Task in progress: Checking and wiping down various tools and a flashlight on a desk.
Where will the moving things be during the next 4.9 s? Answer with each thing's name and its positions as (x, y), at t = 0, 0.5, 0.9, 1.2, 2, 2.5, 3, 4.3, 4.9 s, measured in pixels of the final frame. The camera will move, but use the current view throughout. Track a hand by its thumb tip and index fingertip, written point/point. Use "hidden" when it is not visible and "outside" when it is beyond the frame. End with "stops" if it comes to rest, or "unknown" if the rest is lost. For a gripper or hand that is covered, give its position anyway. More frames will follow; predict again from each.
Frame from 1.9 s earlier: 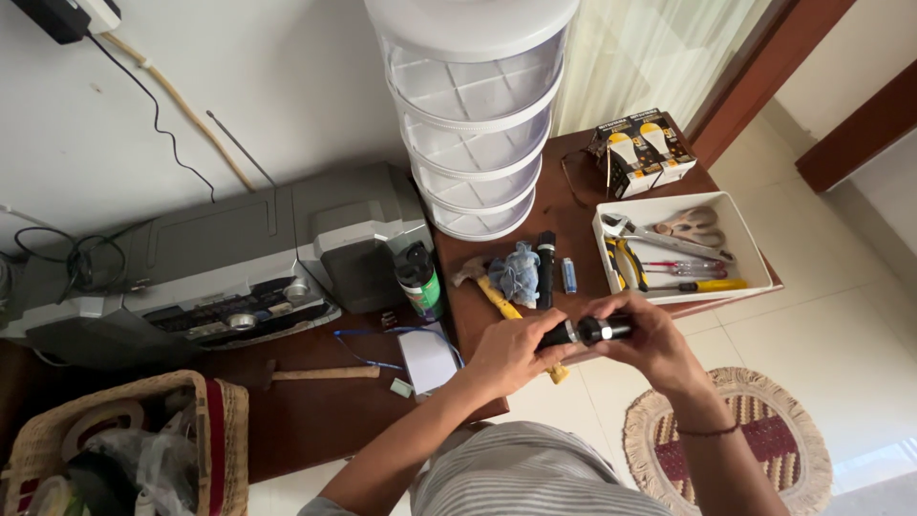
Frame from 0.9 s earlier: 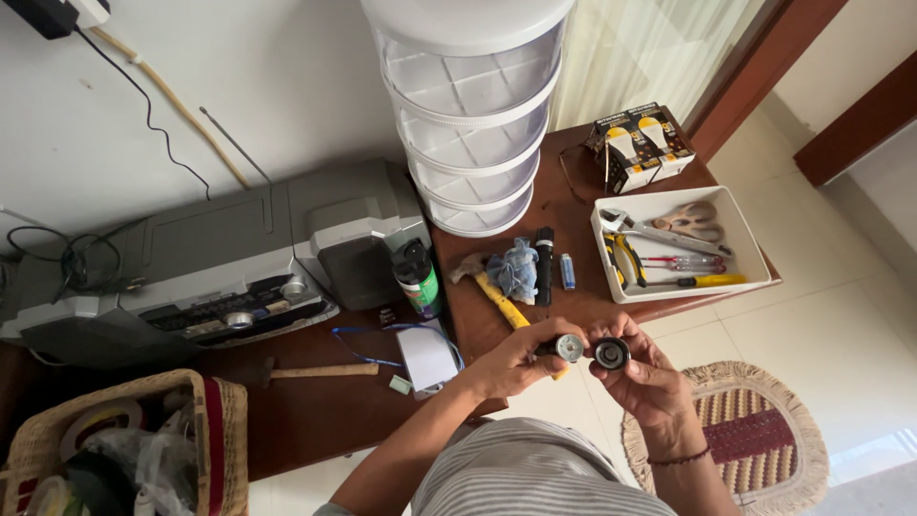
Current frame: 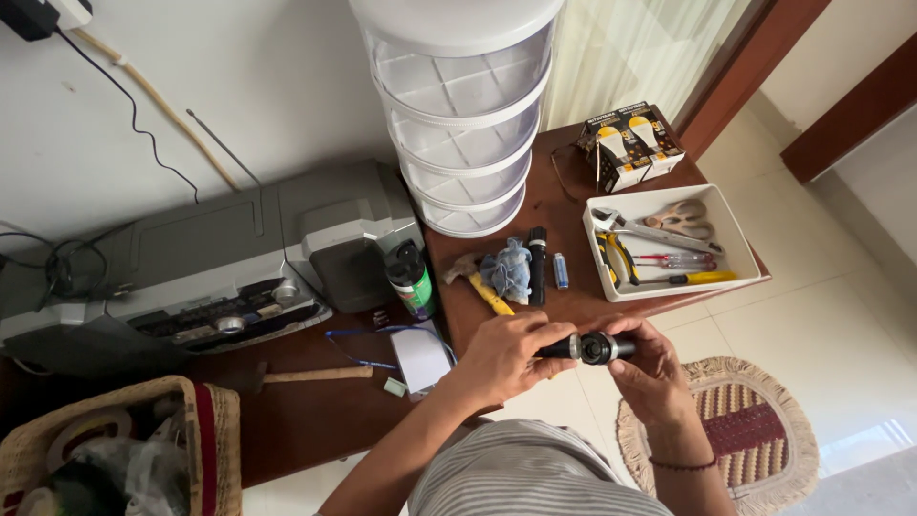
black flashlight body: (555, 348) (562, 348) (567, 348) (566, 349) (566, 345) (563, 349) (562, 334) (563, 329) (560, 341)
black flashlight head with silver ring: (606, 348) (609, 343) (606, 342) (604, 341) (594, 337) (590, 341) (587, 320) (582, 316) (594, 328)
left hand: (575, 367)/(573, 330) (577, 365)/(561, 338) (577, 365)/(552, 351) (577, 366)/(549, 355) (578, 351)/(560, 334) (577, 355)/(564, 341) (568, 320)/(569, 332) (567, 325)/(568, 323) (575, 342)/(564, 326)
right hand: (613, 366)/(608, 334) (597, 362)/(599, 331) (595, 359)/(595, 329) (594, 358)/(592, 333) (594, 344)/(588, 323) (601, 339)/(589, 331) (602, 305)/(591, 304) (588, 318)/(582, 294) (589, 312)/(592, 311)

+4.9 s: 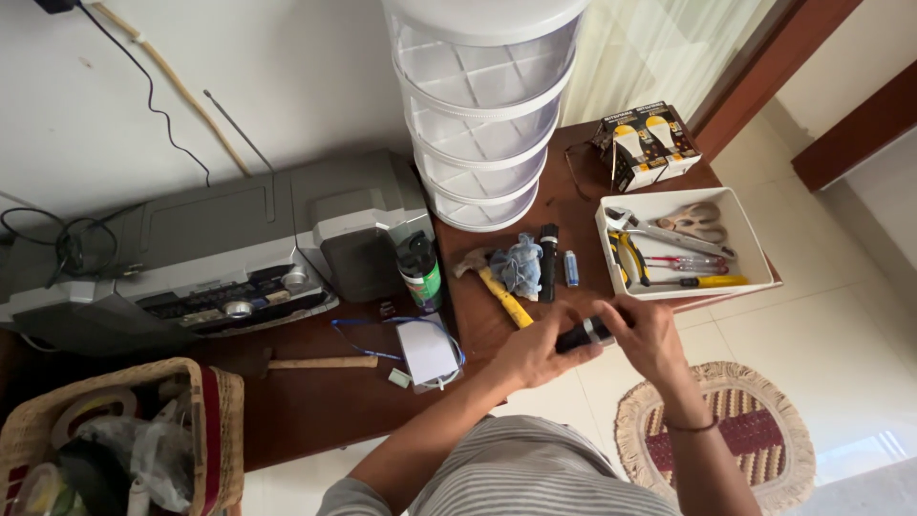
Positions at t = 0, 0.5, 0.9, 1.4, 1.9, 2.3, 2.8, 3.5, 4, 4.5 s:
black flashlight body: (572, 338) (573, 337) (570, 338) (564, 362) (581, 345) (584, 349) (601, 328) (589, 337) (583, 327) (582, 326)
black flashlight head with silver ring: (606, 327) (606, 324) (604, 324) (605, 323) (607, 302) (602, 308) (615, 326) (612, 343) (641, 342) (644, 324)
left hand: (588, 339)/(575, 323) (590, 342)/(571, 324) (589, 337)/(573, 335) (583, 317)/(605, 349) (608, 301)/(605, 323) (605, 308)/(603, 336) (594, 345)/(603, 309) (597, 362)/(596, 319) (580, 341)/(576, 311) (585, 342)/(571, 329)
right hand: (602, 311)/(604, 310) (603, 312)/(603, 308) (597, 320)/(596, 309) (614, 293)/(607, 306) (606, 275)/(601, 291) (600, 281)/(596, 294) (609, 301)/(602, 313) (615, 315)/(604, 329) (660, 315)/(646, 333) (670, 313)/(650, 313)

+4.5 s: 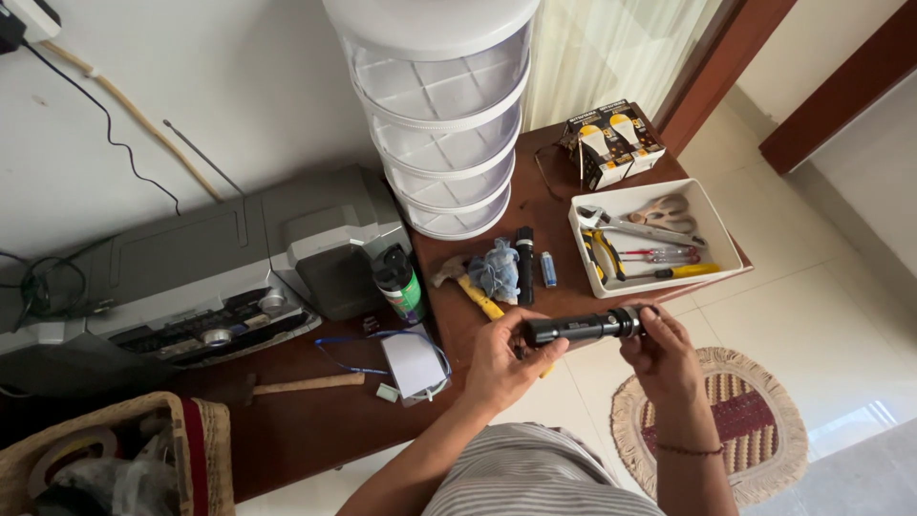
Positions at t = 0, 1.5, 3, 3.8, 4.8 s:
black flashlight body: (565, 330) (560, 347) (552, 353) (547, 356) (525, 345)
left hand: (565, 347)/(552, 334) (564, 362)/(554, 328) (568, 369)/(554, 337) (545, 374)/(532, 351) (526, 359)/(511, 337)
right hand: (650, 309)/(632, 311) (562, 316)/(566, 321) (564, 361)/(554, 339) (549, 360)/(549, 349) (538, 349)/(537, 338)

